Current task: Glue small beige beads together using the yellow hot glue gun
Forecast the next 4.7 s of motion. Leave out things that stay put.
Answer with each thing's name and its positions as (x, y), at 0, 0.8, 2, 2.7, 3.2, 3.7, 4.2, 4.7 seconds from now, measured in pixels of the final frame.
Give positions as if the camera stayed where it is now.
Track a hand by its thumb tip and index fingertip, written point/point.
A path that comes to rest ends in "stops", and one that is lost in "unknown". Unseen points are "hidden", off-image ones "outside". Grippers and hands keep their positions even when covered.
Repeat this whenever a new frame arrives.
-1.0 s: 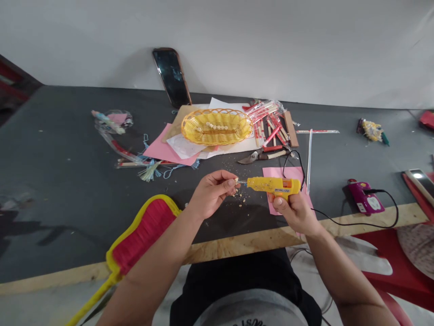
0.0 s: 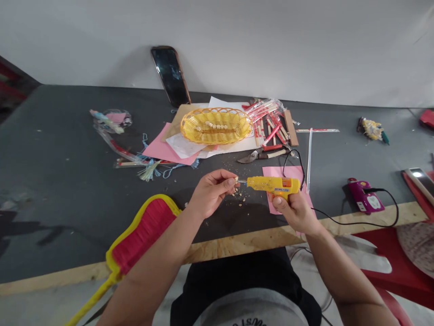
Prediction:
yellow hot glue gun: (277, 185) (283, 177) (289, 171) stops
beige bead cluster: (237, 179) (235, 178) (229, 171) (229, 172) (238, 181) (239, 183) stops
small beige bead: hidden hidden hidden (232, 192) (243, 181) (242, 183) hidden hidden
left hand: (238, 181)/(236, 179) (236, 178)/(234, 176) (231, 174)/(228, 172) (231, 174)/(228, 172) (240, 181)/(236, 180) (240, 182)/(237, 183) stops
right hand: (274, 197)/(273, 205) (285, 186)/(285, 183) (236, 192)/(235, 195) (236, 190)/(234, 194) (246, 179)/(245, 183) (244, 183)/(242, 183) (246, 181)/(243, 187) (246, 181)/(245, 187)

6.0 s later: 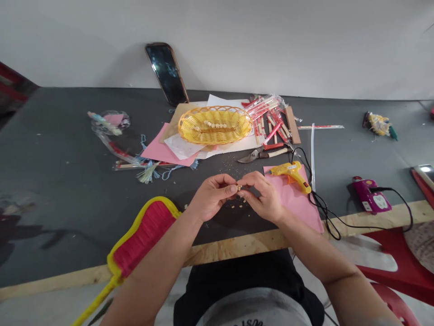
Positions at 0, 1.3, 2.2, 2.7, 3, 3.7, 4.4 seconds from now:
yellow hot glue gun: (291, 171) (291, 171) (291, 171) (291, 171) (288, 168) (294, 168) (290, 183)
beige bead cluster: (239, 188) (241, 189) (240, 190) (235, 182) (230, 175) (235, 179) (238, 183)
left hand: (240, 187)/(235, 188) (241, 187)/(237, 189) (242, 188)/(237, 192) (236, 181)/(236, 175) (231, 176)/(231, 171) (235, 182)/(233, 175) (240, 185)/(238, 180)
right hand: (239, 191)/(237, 187) (240, 191)/(237, 186) (245, 186)/(243, 192) (249, 180)/(244, 181) (280, 179)/(274, 176) (302, 179)/(305, 176) (290, 197)/(281, 200)

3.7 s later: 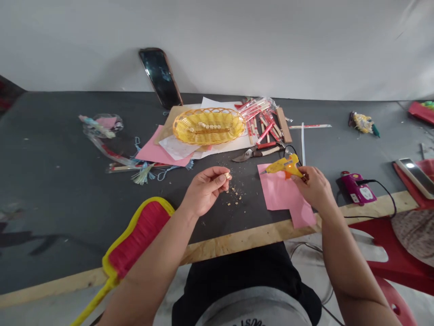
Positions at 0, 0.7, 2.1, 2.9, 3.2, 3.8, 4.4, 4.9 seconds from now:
yellow hot glue gun: (286, 165) (281, 177) (271, 181) (271, 182) (272, 182) (281, 166) stops
small beige bead: hidden hidden hidden hidden hidden hidden (229, 204) (240, 179)
left hand: (229, 178)/(228, 172) (234, 181)/(232, 177) (236, 183)/(234, 180) (236, 183)/(233, 180) (236, 182)/(233, 179) (228, 174)/(225, 171) (227, 174)/(224, 171) (234, 180)/(231, 177)
right hand: (293, 176)/(296, 173) (282, 190)/(274, 195) (274, 193)/(272, 204) (274, 194)/(273, 203) (273, 194)/(272, 204) (283, 171)/(288, 157) (231, 202)/(231, 203) (245, 177)/(241, 181)

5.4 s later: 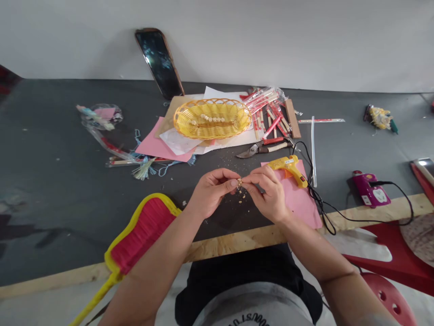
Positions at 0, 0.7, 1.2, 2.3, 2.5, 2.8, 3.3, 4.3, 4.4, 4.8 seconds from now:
right hand: (246, 180)/(242, 183) (246, 184)/(242, 185) (245, 182)/(242, 180) (244, 183)/(243, 185) (243, 183)/(243, 185) (245, 182)/(239, 183) (244, 182)/(242, 185) (245, 183)/(245, 184) (246, 183)/(245, 185) (242, 189)/(241, 178)

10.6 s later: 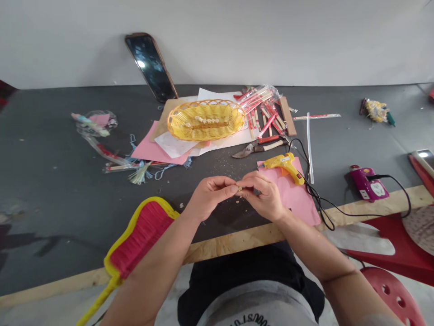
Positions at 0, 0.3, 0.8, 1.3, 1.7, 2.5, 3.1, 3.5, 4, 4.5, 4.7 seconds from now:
beige bead cluster: (239, 188) (240, 187) (240, 188) (239, 185) (236, 183) (240, 185) (238, 183) (236, 181) (230, 177) (234, 183) (236, 185)
left hand: (239, 188)/(239, 190) (239, 188)/(239, 189) (239, 187)/(239, 186) (239, 185)/(239, 184) (236, 184)/(238, 182) (240, 188)/(242, 182) (238, 186)/(241, 181) (237, 183)/(240, 180) (233, 180)/(230, 178) (237, 187)/(232, 180) (239, 188)/(234, 175)
right hand: (238, 189)/(234, 187) (236, 191)/(234, 184) (236, 191)/(236, 184) (240, 187)/(235, 183) (243, 184)/(238, 183) (241, 184)/(242, 188) (247, 182)/(245, 183) (259, 176)/(258, 185) (247, 180)/(248, 183) (243, 185)/(240, 180) (240, 188)/(235, 183)

